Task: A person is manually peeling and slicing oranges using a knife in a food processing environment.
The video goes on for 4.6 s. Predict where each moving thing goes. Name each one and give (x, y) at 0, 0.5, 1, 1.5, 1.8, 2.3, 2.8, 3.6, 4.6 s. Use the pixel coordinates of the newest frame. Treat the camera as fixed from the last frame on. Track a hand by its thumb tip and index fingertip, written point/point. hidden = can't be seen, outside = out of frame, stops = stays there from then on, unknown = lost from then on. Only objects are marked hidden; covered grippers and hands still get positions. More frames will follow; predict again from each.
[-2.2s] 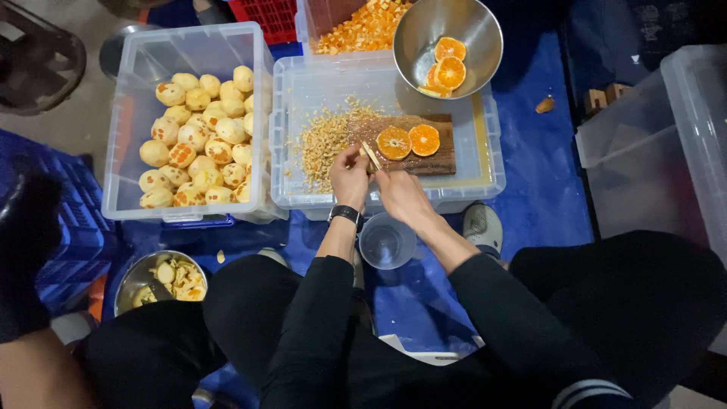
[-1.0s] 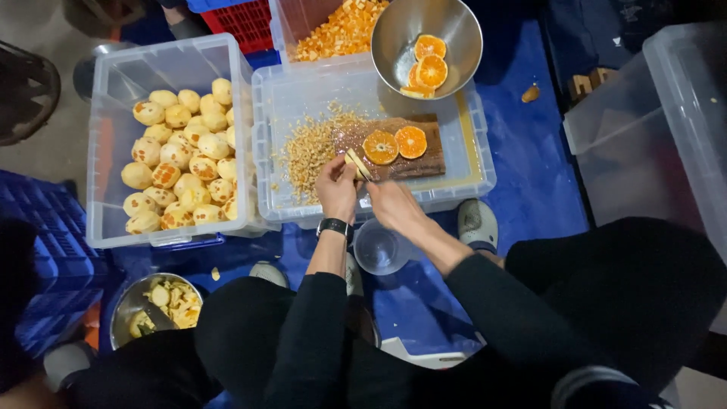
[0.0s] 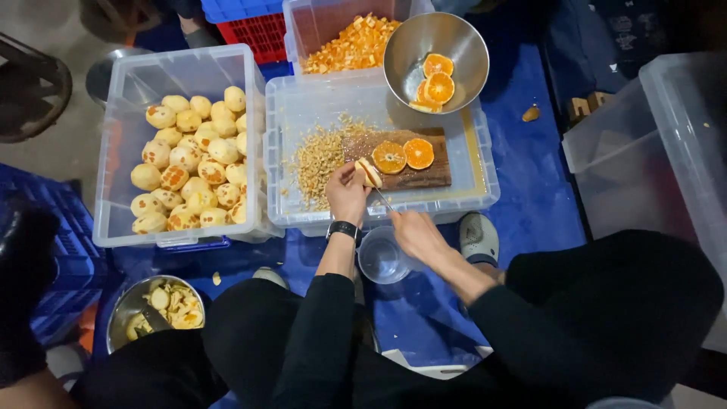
kitchen knife: (383, 198) (412, 183) (498, 88) (524, 80) (526, 65) (480, 83) (428, 114) (357, 97) (352, 85)
orange slice: (366, 174) (352, 182) (418, 97) (412, 86) stops
orange slice: (418, 153) (418, 153) (418, 153) (426, 158) (430, 88) (410, 66) stops
orange slice: (389, 157) (389, 157) (389, 157) (389, 157) (386, 153) (381, 146) (368, 154) (316, 93) (300, 80)
orange slice: (373, 170) (390, 161) stops
left hand: (361, 169)/(353, 164) (351, 180)/(343, 172) (408, 94)/(403, 90) (430, 170)/(427, 137) (445, 99)/(433, 63) (373, 162)/(372, 126) (371, 173)/(361, 156) (325, 107)/(318, 94) (311, 96)/(300, 81)
right hand: (392, 210)/(396, 228) (417, 192)/(419, 220) (512, 105)/(517, 134) (536, 97)/(542, 129) (542, 81)/(548, 116) (492, 86)/(511, 116) (435, 122)/(444, 126) (379, 94)/(379, 101) (374, 88)/(376, 94)

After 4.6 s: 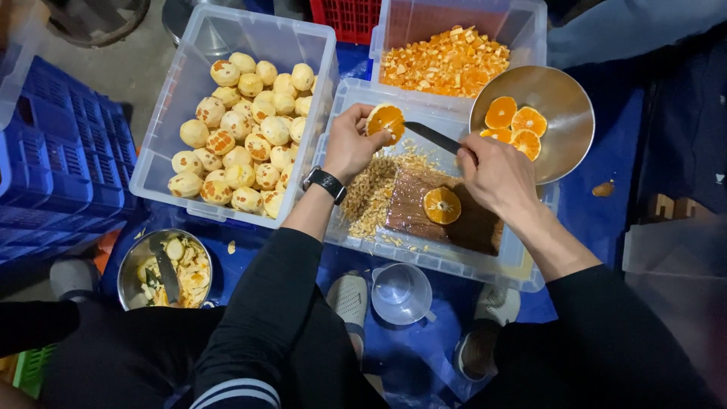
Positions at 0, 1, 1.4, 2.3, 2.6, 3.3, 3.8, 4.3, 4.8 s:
kitchen knife: (437, 139) (433, 138) (433, 139) (438, 154) (444, 143) (438, 152) (440, 151) (435, 165) (454, 157)
orange slice: (385, 123) (384, 121) (386, 121) (381, 122) (394, 138) (398, 148) (398, 147) (394, 136) (428, 137)
left hand: (388, 132)/(382, 112) (390, 128)/(382, 108) (390, 129)/(383, 106) (381, 118)/(377, 111) (394, 141)/(390, 123) (392, 149)/(398, 133) (391, 148)/(394, 130) (389, 140)/(393, 123) (406, 153)/(409, 118)
right hand: (461, 153)/(459, 156) (461, 153)/(456, 156) (461, 156)/(456, 153) (462, 166)/(461, 164) (469, 153)/(468, 151) (468, 161)/(467, 160) (463, 156)/(461, 154) (461, 173)/(456, 172) (457, 170)/(453, 165)

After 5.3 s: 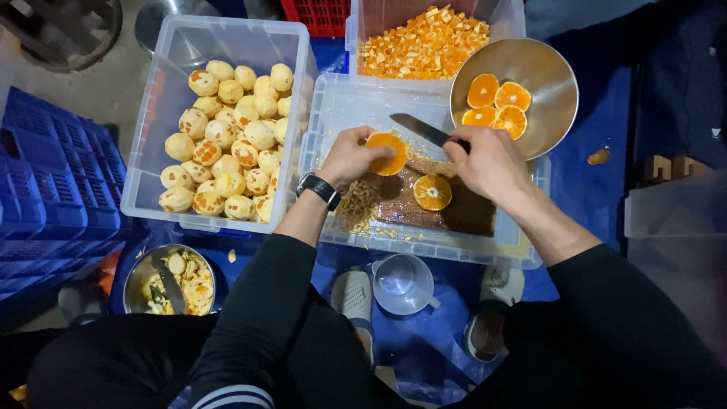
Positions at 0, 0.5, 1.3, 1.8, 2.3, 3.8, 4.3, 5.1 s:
kitchen knife: (428, 132) (436, 134) (421, 137) (415, 142) (411, 138) (461, 160) (477, 166) (547, 140)
orange slice: (386, 153) (369, 122) (375, 125) (364, 115) (369, 110) (378, 129) (395, 123) (424, 113)
left hand: (393, 148)/(388, 141) (370, 126)/(350, 113) (377, 123)/(368, 111) (363, 114)/(351, 109) (369, 110)/(356, 102) (387, 137)/(394, 114) unknown
right hand: (449, 146)/(447, 143) (456, 151)/(456, 145) (447, 147)/(443, 143) (440, 155)/(436, 155) (427, 161)/(424, 157) (485, 171)/(486, 170) (505, 178)/(498, 162) (573, 164)/(563, 162)

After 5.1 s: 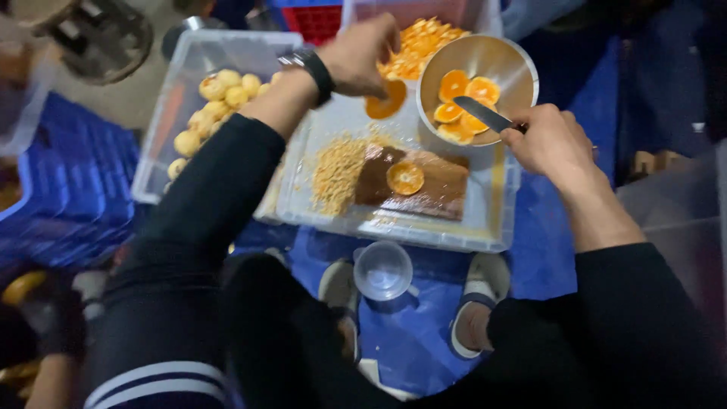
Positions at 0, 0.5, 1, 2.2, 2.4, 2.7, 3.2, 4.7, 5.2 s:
kitchen knife: (487, 115) (537, 114) (503, 114) (372, 113) (368, 116) (372, 107) (376, 104) (367, 119) (374, 114)
orange slice: (385, 98) (465, 108) (465, 108) (465, 108) (465, 108) hidden hidden hidden hidden
orange slice: (404, 177) (404, 177) (400, 182) (339, 122) (336, 116) (336, 113) (343, 117) (339, 115) (324, 113)
left hand: (384, 95)/(392, 52) (421, 158)/(417, 140) (400, 195)/(399, 171) (340, 118)/(340, 115) (338, 115)/(337, 111) (343, 112)/(340, 106) (348, 113)/(345, 106) (331, 112)/(338, 106) (328, 109)/(323, 106)
right hand: (510, 135)/(505, 136) (549, 129)/(551, 128) (517, 134)/(515, 124) (391, 115)/(391, 117) (387, 117)/(387, 119) (390, 110)/(393, 111) (393, 114)/(399, 115) (388, 122)/(390, 124) (394, 119)/(398, 120)

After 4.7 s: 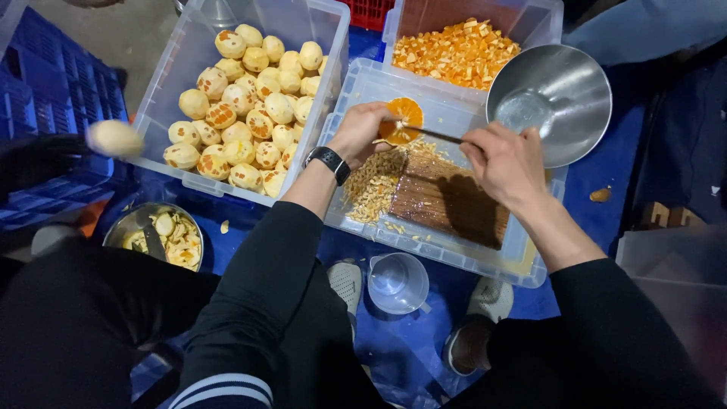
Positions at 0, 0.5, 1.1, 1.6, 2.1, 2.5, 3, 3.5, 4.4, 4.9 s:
kitchen knife: (438, 135) (446, 131) (452, 127) (451, 127) (442, 136) (454, 125) (442, 133) (440, 134) (451, 137) (450, 140)
left hand: (394, 117)/(398, 110) (399, 116)/(387, 108) (408, 112)/(392, 99) (407, 110)/(392, 96) (401, 107)/(387, 96) (403, 103)/(387, 94) (403, 103)/(388, 94) (397, 98)/(385, 91) (404, 105)/(391, 96) (405, 106)/(394, 95)
right hand: (464, 145)/(462, 146) (470, 143)/(471, 144) (478, 140)/(476, 144) (470, 145)/(470, 144) (467, 148)/(468, 150) (476, 141)/(476, 144) (460, 151)/(461, 150) (459, 148)/(461, 147) stops

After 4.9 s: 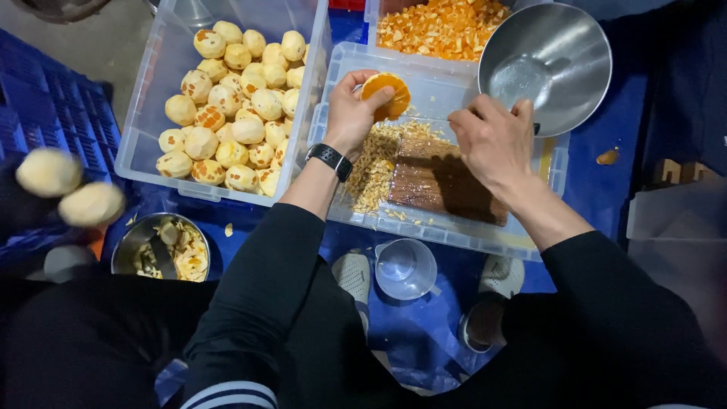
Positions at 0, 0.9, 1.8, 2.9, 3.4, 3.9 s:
kitchen knife: (443, 118) (442, 110) (430, 123) (439, 147) (451, 121) (448, 120)
left hand: (392, 88)/(379, 78) (388, 90)/(371, 85) (394, 92)/(375, 85) (380, 112)/(378, 103) (391, 110)/(385, 101) (402, 113)/(399, 104)
right hand: (455, 121)/(454, 121) (465, 120)/(468, 121) (442, 143)/(445, 160) (459, 159)/(463, 144) (473, 132)/(478, 126) (470, 133)/(477, 141)

